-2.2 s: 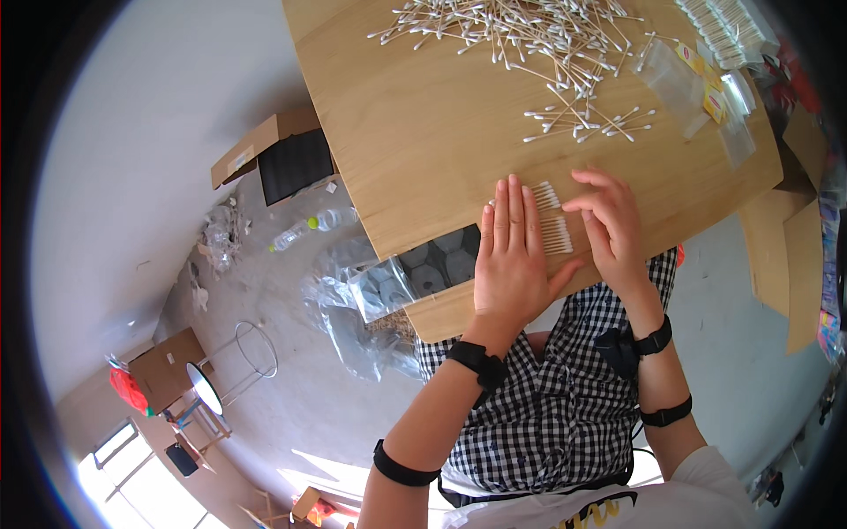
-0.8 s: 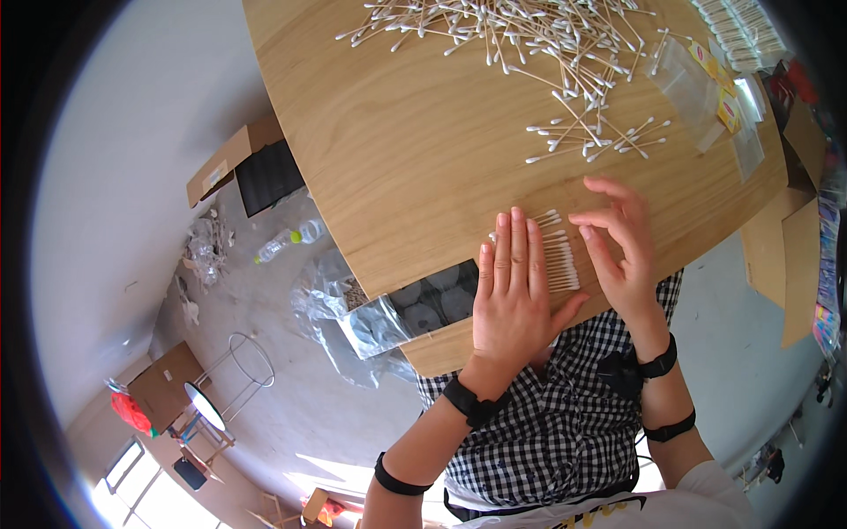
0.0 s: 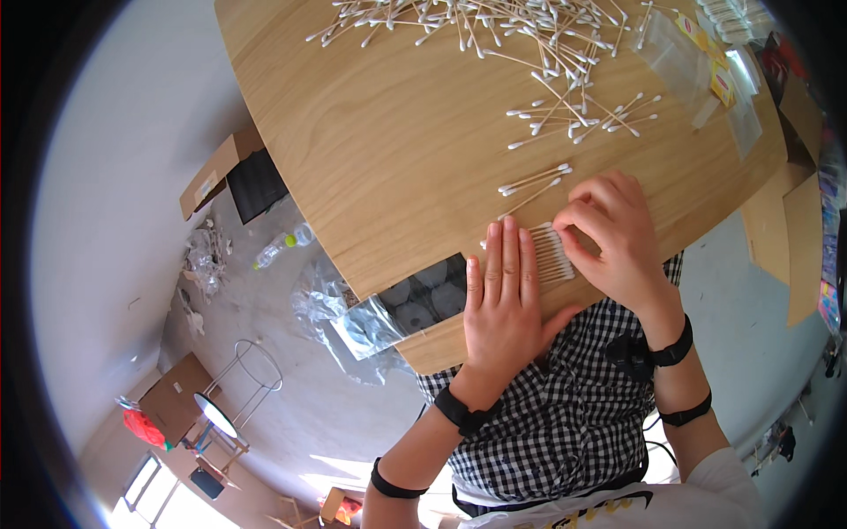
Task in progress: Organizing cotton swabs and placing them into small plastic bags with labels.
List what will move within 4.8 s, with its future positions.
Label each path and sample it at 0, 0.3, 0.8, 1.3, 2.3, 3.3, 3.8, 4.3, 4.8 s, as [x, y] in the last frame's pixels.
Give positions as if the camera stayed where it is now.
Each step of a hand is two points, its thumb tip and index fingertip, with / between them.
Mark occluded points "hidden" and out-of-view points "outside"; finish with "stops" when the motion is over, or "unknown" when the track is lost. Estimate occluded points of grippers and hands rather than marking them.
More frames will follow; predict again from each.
row of cotton swabs: [545, 255] [546, 257] [547, 260] [530, 265] [513, 267] [452, 268] [435, 283] [421, 300] [403, 299]
single cotton swab: hidden [538, 226] [656, 239] hidden hidden hidden hidden hidden hidden
small clear plastic bag: [367, 329] [367, 329] [367, 329] [367, 329] [367, 329] [384, 311] [395, 307] stops
right hand: [571, 226]/[573, 223] [565, 225]/[572, 224] [687, 250]/[696, 248] [665, 238]/[663, 216] [516, 230]/[494, 183] [458, 221]/[410, 192] [437, 241]/[390, 212] [415, 260]/[373, 228] [398, 264]/[364, 230]

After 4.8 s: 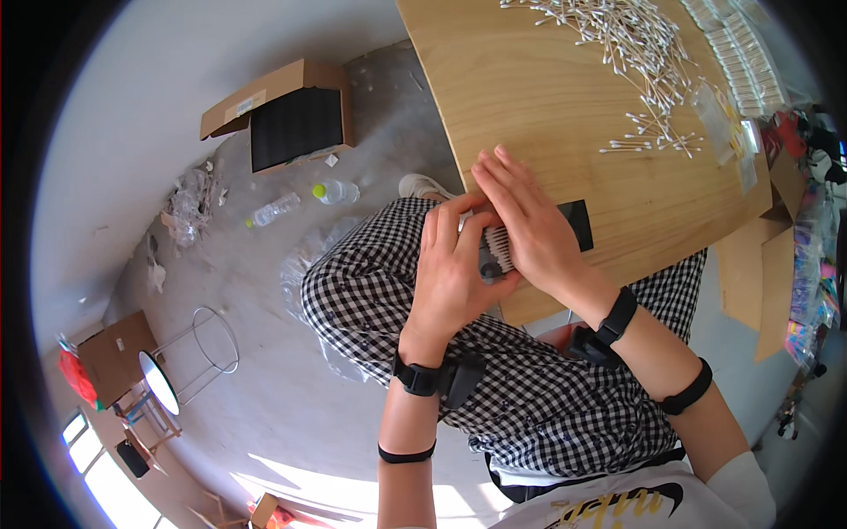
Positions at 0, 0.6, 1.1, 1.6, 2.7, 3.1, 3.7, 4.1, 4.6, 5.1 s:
yellow paper label: hidden hidden [735, 136] [670, 210] [554, 251] [537, 234] [531, 237] [516, 244] stops
left hand: [509, 271]/[497, 218] [488, 250]/[461, 242] [480, 254]/[454, 246] [486, 255]/[463, 245] [507, 251]/[479, 237] [509, 251]/[480, 237] [510, 250]/[479, 236] [511, 252]/[480, 237] [508, 251]/[478, 239] [503, 249]/[476, 237]
right hand: [498, 213]/[480, 167] [726, 166]/[733, 148] [729, 155]/[730, 142] [683, 223]/[679, 214] [547, 225]/[550, 201] [537, 210]/[549, 188] [549, 229]/[551, 203] [532, 233]/[541, 208] [544, 247]/[542, 220] [557, 245]/[554, 215]

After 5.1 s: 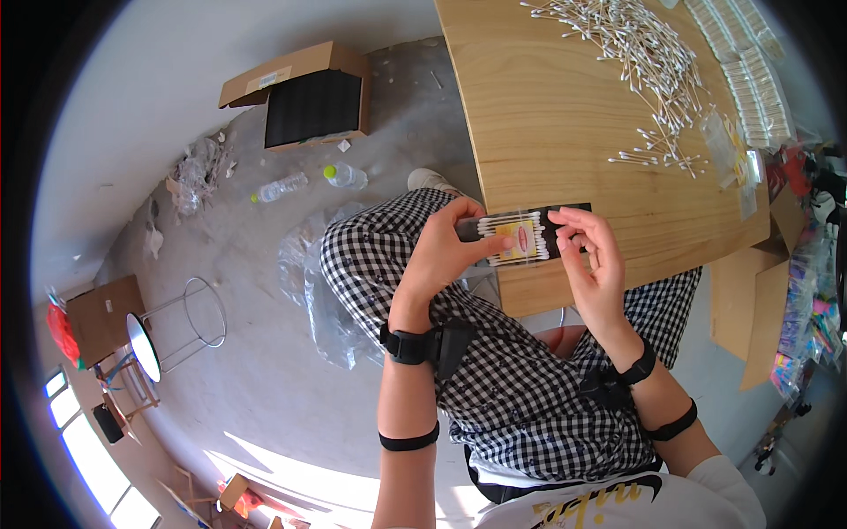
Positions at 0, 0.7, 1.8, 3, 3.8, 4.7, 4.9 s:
row of cotton swabs: [504, 238] [493, 244] stops
small clear plastic bag: [496, 239] [486, 246] [476, 247] stops
bunch of cotton swabs: [654, 149] [654, 149] [654, 149] [654, 149] [654, 149] [629, 149] [621, 164]
left hand: [507, 242]/[482, 229] [459, 232]/[459, 237] [675, 347]/[672, 317] [608, 194]/[613, 171] [638, 145]/[627, 106] [620, 205]/[639, 170] [613, 179]/[631, 143]
right hand: [560, 243]/[559, 213] [569, 233]/[543, 187] [727, 192]/[741, 176] [678, 247]/[684, 228] [638, 278]/[616, 249] [663, 168]/[655, 130] [648, 174]/[639, 155]

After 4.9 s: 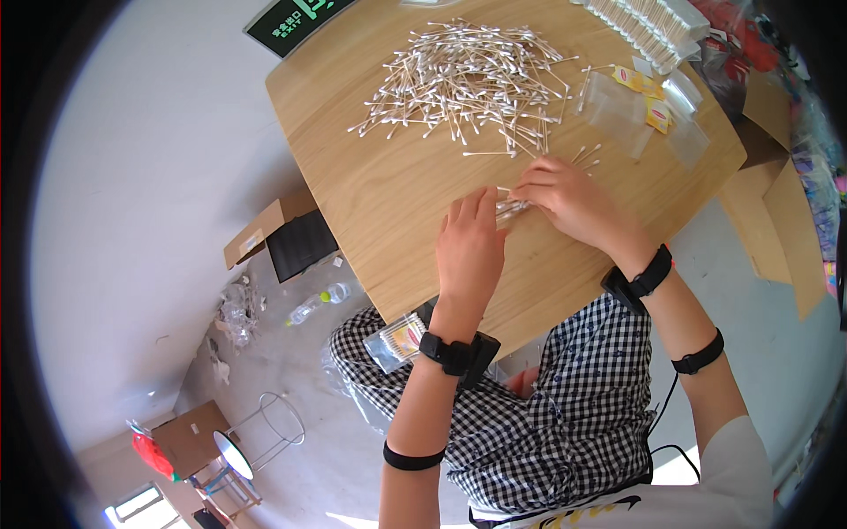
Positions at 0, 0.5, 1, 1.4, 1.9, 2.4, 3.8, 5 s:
bunch of cotton swabs: [511, 208] [516, 231] [517, 235] [522, 246] [531, 253] [526, 260] hidden [506, 246]
a few cotton swabs: [586, 159] [586, 159] [586, 159] [586, 159] [563, 181] [534, 237] hidden hidden
left hand: [500, 232]/[494, 193] [506, 245]/[507, 228] [479, 265]/[483, 252] [519, 269]/[494, 227] [561, 280]/[507, 230] [561, 288]/[497, 244] unknown
right hand: [539, 202]/[518, 192] [532, 232]/[528, 220] [564, 214]/[562, 211] [547, 231]/[532, 227] [581, 171]/[577, 171] [546, 227]/[540, 211] [563, 220]/[561, 212] [550, 244]/[553, 236]

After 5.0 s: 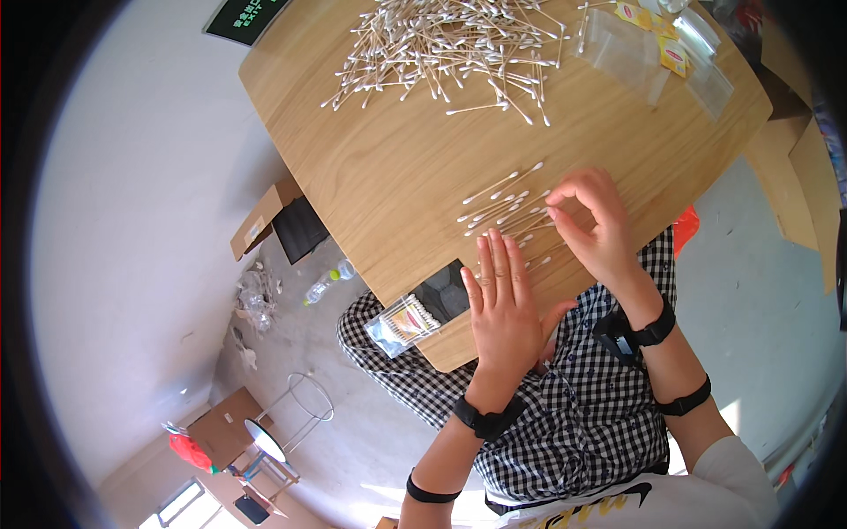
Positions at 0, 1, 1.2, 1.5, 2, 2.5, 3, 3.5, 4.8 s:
single cotton swab: hidden [528, 231] [528, 232] [526, 231] [674, 219] hidden hidden hidden hidden
single cotton swab: hidden hidden hidden hidden [545, 237] [545, 237] [601, 237] hidden hidden
right hand: [558, 208]/[560, 199] [564, 226]/[568, 225] [563, 231]/[568, 231] [557, 226]/[565, 224] [694, 226]/[703, 226] [608, 245]/[608, 239] [621, 230]/[628, 232] [541, 206]/[543, 184] [588, 180]/[540, 152]

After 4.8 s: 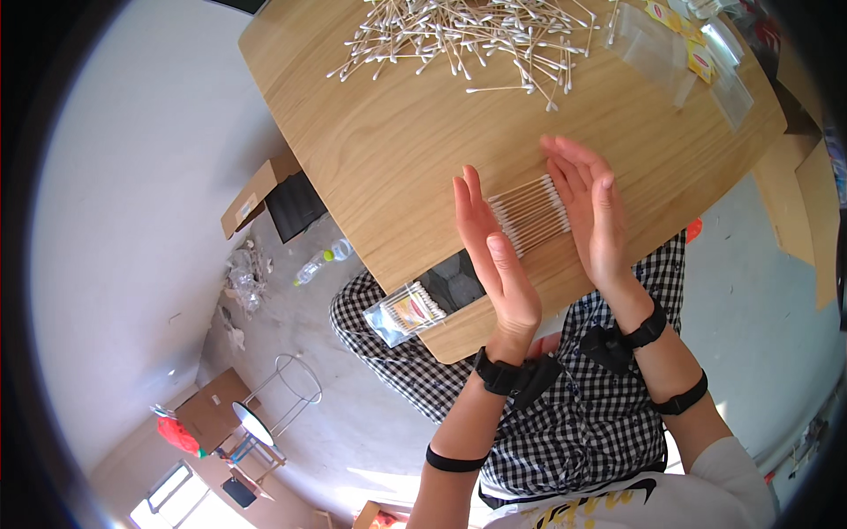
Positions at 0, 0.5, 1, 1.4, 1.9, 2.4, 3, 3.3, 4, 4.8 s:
single cotton swab: hidden hidden hidden hidden hidden hidden [548, 253] [546, 259] [706, 250] hidden
left hand: [505, 240]/[458, 176] [557, 272]/[502, 221] [559, 290]/[512, 237] [588, 278]/[524, 198] [578, 266]/[499, 187] [577, 272]/[501, 199] [551, 315]/[546, 288] [548, 312]/[544, 286] [543, 290]/[540, 256] [588, 262]/[521, 196]
right hand: [611, 173]/[560, 139] [644, 171]/[602, 140] [614, 171]/[594, 152] [611, 172]/[593, 154] [610, 172]/[591, 155] [607, 172]/[593, 155] [585, 254]/[588, 242] [574, 258]/[581, 252] [720, 259]/[727, 255] [572, 232]/[583, 231]

